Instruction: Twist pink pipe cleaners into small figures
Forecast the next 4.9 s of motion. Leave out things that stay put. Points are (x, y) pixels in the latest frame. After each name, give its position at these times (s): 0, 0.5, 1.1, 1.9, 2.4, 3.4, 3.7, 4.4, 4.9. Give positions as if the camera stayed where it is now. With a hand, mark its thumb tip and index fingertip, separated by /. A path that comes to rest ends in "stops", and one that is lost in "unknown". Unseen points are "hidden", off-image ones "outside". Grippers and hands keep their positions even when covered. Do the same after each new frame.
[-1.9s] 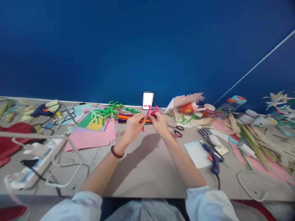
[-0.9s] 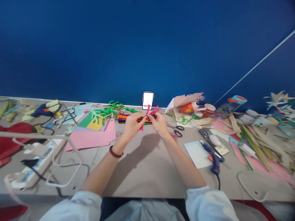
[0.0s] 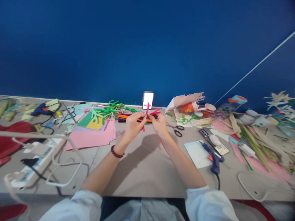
pink pipe cleaner figure: (147, 115) (147, 115) (147, 115) (145, 118) (149, 121) (144, 119) (148, 124) (143, 121) (143, 120)
left hand: (146, 117)/(147, 118) (145, 117)/(148, 118) (145, 113)/(145, 113) (148, 119)/(146, 123) (149, 124)/(149, 126) (146, 120)/(143, 123) (149, 127)/(147, 129) (145, 119)/(143, 121) (146, 119)/(144, 122)
right hand: (148, 114)/(148, 114) (148, 114)/(148, 115) (148, 113)/(148, 114) (149, 119)/(150, 119) (152, 121)/(151, 121) (150, 119)/(149, 120) (153, 122)/(152, 124) (151, 121)/(149, 123) (151, 120)/(148, 120)

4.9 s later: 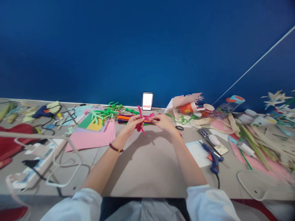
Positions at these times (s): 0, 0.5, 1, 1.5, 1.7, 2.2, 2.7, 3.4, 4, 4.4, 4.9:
left hand: (145, 119)/(144, 123) (148, 123)/(147, 126) (146, 121)/(144, 124) (147, 120)/(146, 125) (148, 122)/(148, 126) (149, 125)/(147, 128) (145, 121)/(144, 124) (150, 127)/(148, 131) (146, 123)/(144, 127) (148, 121)/(148, 126) (147, 123)/(144, 126)

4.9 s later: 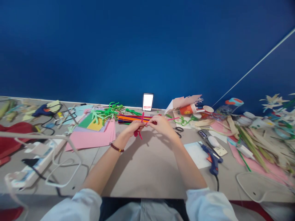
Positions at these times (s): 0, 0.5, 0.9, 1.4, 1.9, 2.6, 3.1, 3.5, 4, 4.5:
left hand: (147, 124)/(144, 127) (150, 128)/(148, 132) (145, 121)/(147, 125) (148, 121)/(146, 124) (150, 120)/(148, 124) (149, 118)/(147, 121) (150, 120)/(147, 123) (149, 122)/(148, 126) (151, 125)/(148, 128) (148, 123)/(147, 126)
right hand: (149, 123)/(148, 126) (153, 122)/(151, 123) (155, 120)/(151, 120) (155, 121)/(152, 121) (151, 122)/(150, 121) (149, 119)/(149, 119) (151, 121)/(151, 121) (150, 123)/(151, 123) (150, 123)/(151, 125) (153, 122)/(151, 123)

